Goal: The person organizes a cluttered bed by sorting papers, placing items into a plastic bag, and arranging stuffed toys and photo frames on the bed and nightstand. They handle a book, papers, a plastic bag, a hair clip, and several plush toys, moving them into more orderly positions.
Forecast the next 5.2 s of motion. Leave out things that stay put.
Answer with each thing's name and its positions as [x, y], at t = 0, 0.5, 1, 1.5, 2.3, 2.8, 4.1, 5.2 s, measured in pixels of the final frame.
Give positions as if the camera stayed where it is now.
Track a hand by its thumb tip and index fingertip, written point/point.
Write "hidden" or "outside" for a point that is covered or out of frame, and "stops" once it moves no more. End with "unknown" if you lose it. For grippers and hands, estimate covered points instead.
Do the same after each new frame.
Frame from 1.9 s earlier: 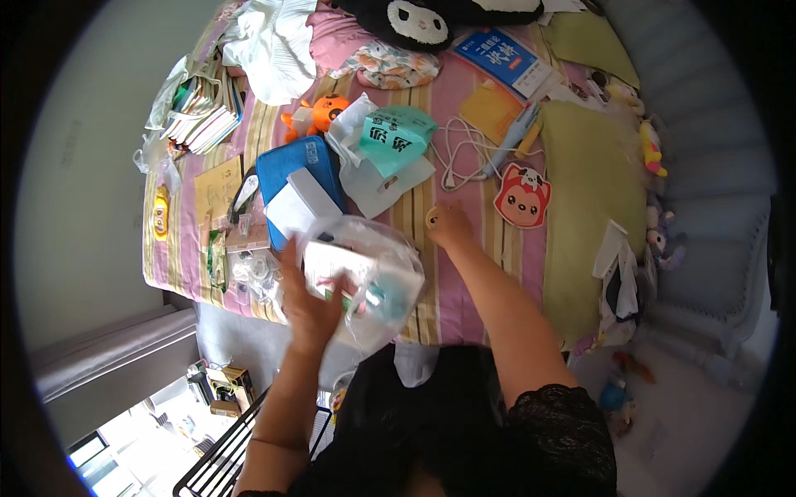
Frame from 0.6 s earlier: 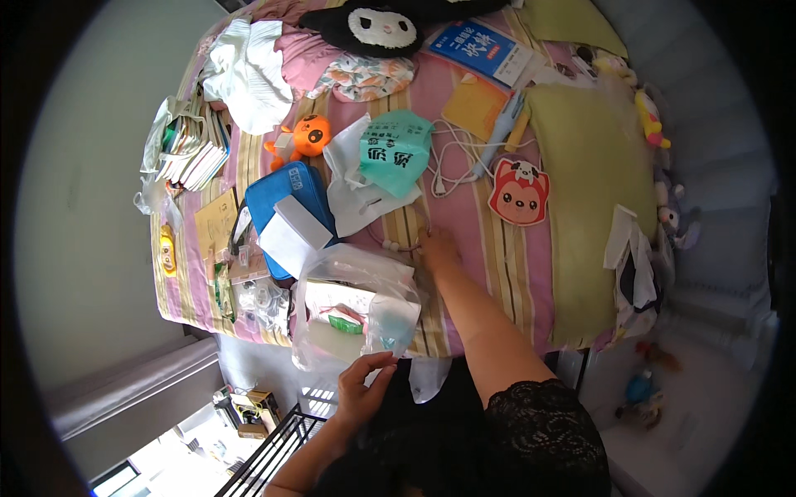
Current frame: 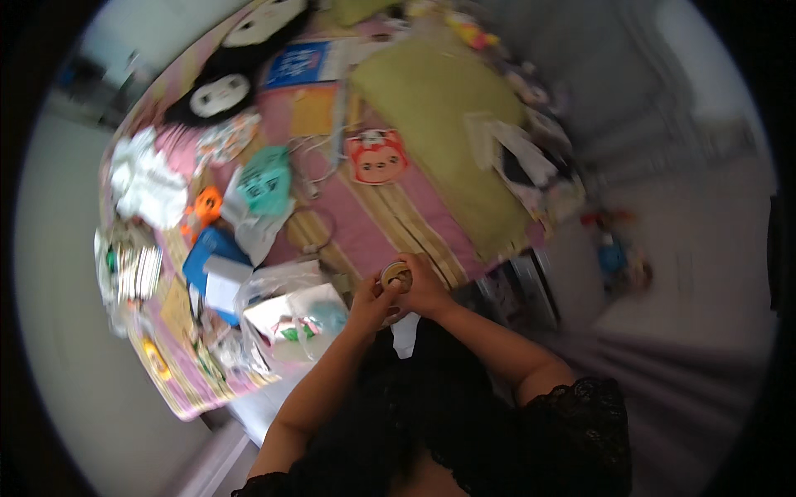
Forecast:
yellowish tape roll: [396, 277] [488, 300] [522, 289] [513, 306] [506, 275] hidden hidden hidden
purple headband with white beads: [310, 230] [310, 230] [310, 230] [310, 230] [310, 230] [310, 230] [393, 238] [522, 366]
upper nightstand drawer: hidden [548, 288] [549, 290] [537, 301] [533, 294] [537, 291] stops
left hand: [392, 284]/[386, 277] [445, 315]/[440, 311] [495, 298]/[492, 290] [496, 304]/[503, 288] [496, 304]/[501, 289] [510, 296]/[511, 282] [376, 236]/[385, 234] [489, 374]/[502, 350]
right hand: [390, 293]/[401, 255] [487, 302]/[486, 298] [526, 287]/[532, 284] [517, 307]/[516, 304] [514, 281]/[515, 283] [521, 296]/[518, 292] [440, 268]/[438, 260] [515, 343]/[493, 358]

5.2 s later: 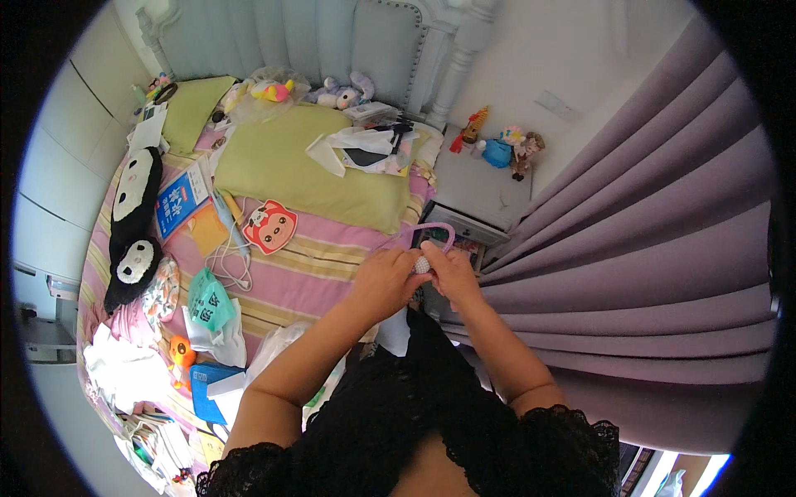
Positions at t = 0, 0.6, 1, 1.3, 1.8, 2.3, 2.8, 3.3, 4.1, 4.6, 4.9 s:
purple headband with white beads: [429, 245] [387, 246] [422, 241] [431, 247] [441, 256] [384, 217] [278, 305] [251, 305] [262, 277] [398, 251] [425, 255]
purple headband with white beads: hidden hidden hidden hidden hidden hidden hidden [267, 227] [297, 291] [404, 300] [428, 304]
red cartoon fox mat: [270, 227] [270, 227] [270, 227] [270, 227] [270, 227] [270, 227] [270, 227] [284, 257] [298, 285] stops
left hand: [427, 279]/[418, 254] [406, 273]/[398, 261] [427, 264]/[422, 257] [439, 264]/[440, 249] [424, 283]/[417, 267] [422, 251]/[412, 233] [297, 296]/[296, 300] [262, 318]/[268, 317] [270, 281]/[283, 270] [396, 254]/[400, 256] [423, 250]/[423, 260]
right hand: [426, 244]/[426, 270] [409, 244]/[406, 263] [457, 234]/[462, 237] [440, 255]/[438, 261] [451, 253]/[447, 254] [409, 224]/[406, 229] [282, 254]/[289, 257] [304, 273]/[289, 263] [291, 281]/[282, 269] [413, 255]/[408, 262] [429, 264]/[422, 267]

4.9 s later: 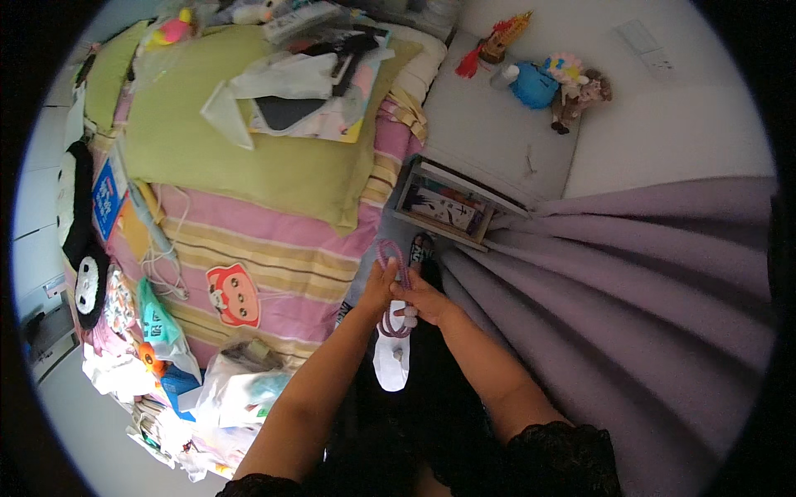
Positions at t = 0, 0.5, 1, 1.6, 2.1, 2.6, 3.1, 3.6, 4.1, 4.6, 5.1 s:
purple headband with white beads: [392, 267] [429, 222] hidden hidden hidden hidden hidden hidden hidden hidden hidden
purple headband with white beads: [398, 316] [431, 228] hidden hidden hidden hidden hidden hidden hidden hidden hidden
long white tissue strip: [284, 77] [284, 77] [284, 77] [284, 77] [284, 77] [284, 77] [277, 74] [234, 110] [194, 200] [152, 301] [152, 308]
left hand: [390, 257]/[393, 260] [385, 202]/[386, 180] [380, 205]/[380, 183] [382, 202]/[383, 183] [380, 327]/[373, 318] [357, 336]/[348, 325] [280, 293]/[277, 283] [238, 143]/[248, 142] [155, 225]/[159, 212] [125, 378]/[123, 364] [161, 343]/[152, 342]
right hand: [397, 280]/[392, 270] [445, 206]/[441, 208] [442, 242]/[439, 243] [454, 212]/[450, 211] [525, 190]/[524, 188] [442, 178]/[440, 179] [308, 97]/[313, 80] [276, 132]/[265, 132] [269, 149]/[244, 113] [209, 204]/[195, 194] [147, 228]/[145, 214]

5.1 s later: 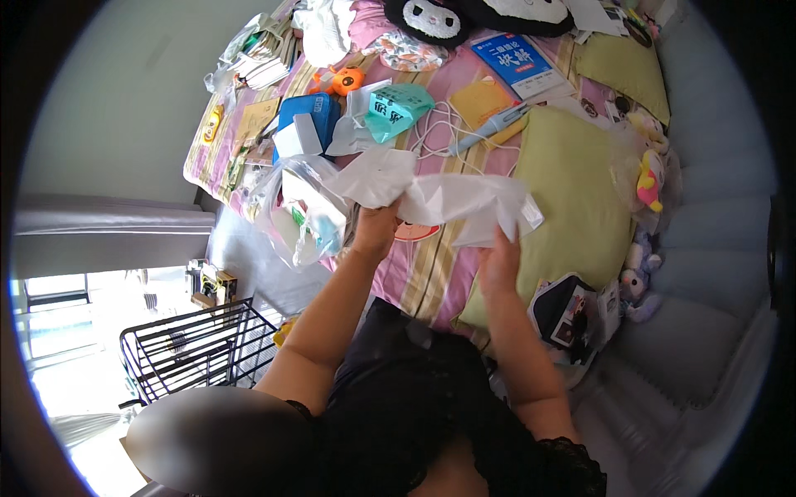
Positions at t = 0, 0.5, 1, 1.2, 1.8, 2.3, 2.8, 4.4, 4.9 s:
clear plastic bag of rubbish: [302, 209] [302, 209] [302, 209] [302, 209] [278, 199] [299, 203] [367, 212] [478, 251] [478, 251]
long white tissue strip: [429, 193] [420, 222] [432, 263] [414, 260] [291, 204] hidden hidden hidden hidden
small white pointed wrapper: [530, 214] [530, 214] [530, 214] [506, 242] [292, 205] hidden hidden hidden hidden
clear ring-bound photo album: [608, 308] [608, 308] [608, 308] [608, 308] [608, 308] [608, 308] [608, 308] [619, 351] [526, 419]
left hand: [397, 195]/[397, 180] [449, 244]/[449, 215] [426, 256]/[427, 246] [410, 255]/[412, 248] [291, 220]/[280, 207] [269, 201]/[272, 203] [292, 227]/[350, 201] [437, 194]/[433, 180] [522, 341]/[547, 329]
right hand: [499, 225]/[508, 204] [441, 226]/[469, 200] [476, 245]/[478, 225] [510, 246]/[513, 228] [308, 212]/[306, 202] [323, 234]/[323, 230] [377, 263]/[383, 247] [606, 377]/[601, 372] [510, 426]/[509, 424]

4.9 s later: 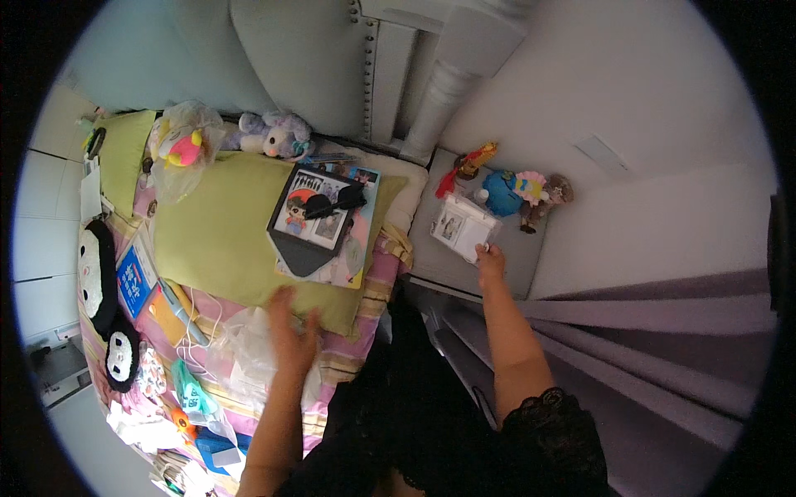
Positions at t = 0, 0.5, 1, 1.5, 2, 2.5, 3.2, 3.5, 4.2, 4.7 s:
black sunglasses: [335, 201] [335, 201] [335, 201] [375, 223] [433, 269] [457, 266] [463, 277] [471, 282] [559, 187] [536, 179]
left hand: [314, 312]/[292, 288] [442, 213]/[437, 200] [393, 213]/[390, 191] [357, 228]/[363, 225] [425, 268]/[421, 263] [447, 238]/[434, 252] [442, 240]/[440, 257] [459, 244]/[450, 258] [437, 244]/[436, 253] [410, 255]/[409, 264]
right hand: [478, 243]/[477, 243] [477, 233]/[481, 226] [443, 233]/[456, 222] [395, 227]/[410, 198] [455, 251]/[451, 255] [487, 246]/[485, 252] [509, 255]/[505, 256] [495, 283]/[489, 272] [572, 210]/[577, 200] [556, 194]/[554, 179]

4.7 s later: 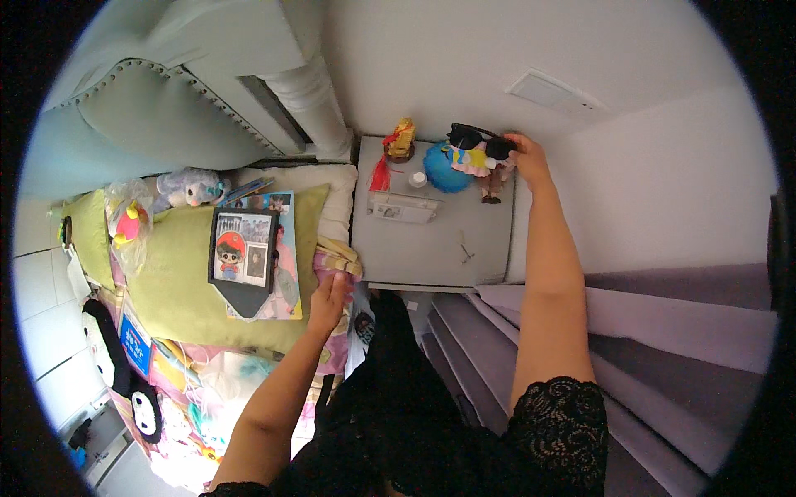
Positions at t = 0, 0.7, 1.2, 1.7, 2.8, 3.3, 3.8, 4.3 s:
black photo frame: [243, 248] [243, 248] [243, 248] [243, 248] [284, 246] [450, 269] [524, 224] [528, 193]
left hand: [340, 275]/[347, 280] [336, 285]/[343, 290] [325, 288]/[334, 295] [318, 285]/[323, 289] [256, 275]/[247, 269] [383, 291]/[374, 270] [367, 322]/[358, 305] [360, 322]/[352, 307]
right hand: [509, 154]/[504, 137] [504, 143]/[495, 131] [511, 143]/[502, 132] [506, 136]/[499, 121] [332, 238]/[342, 231] [490, 262]/[496, 261] [530, 252]/[535, 262] [532, 216]/[533, 225]

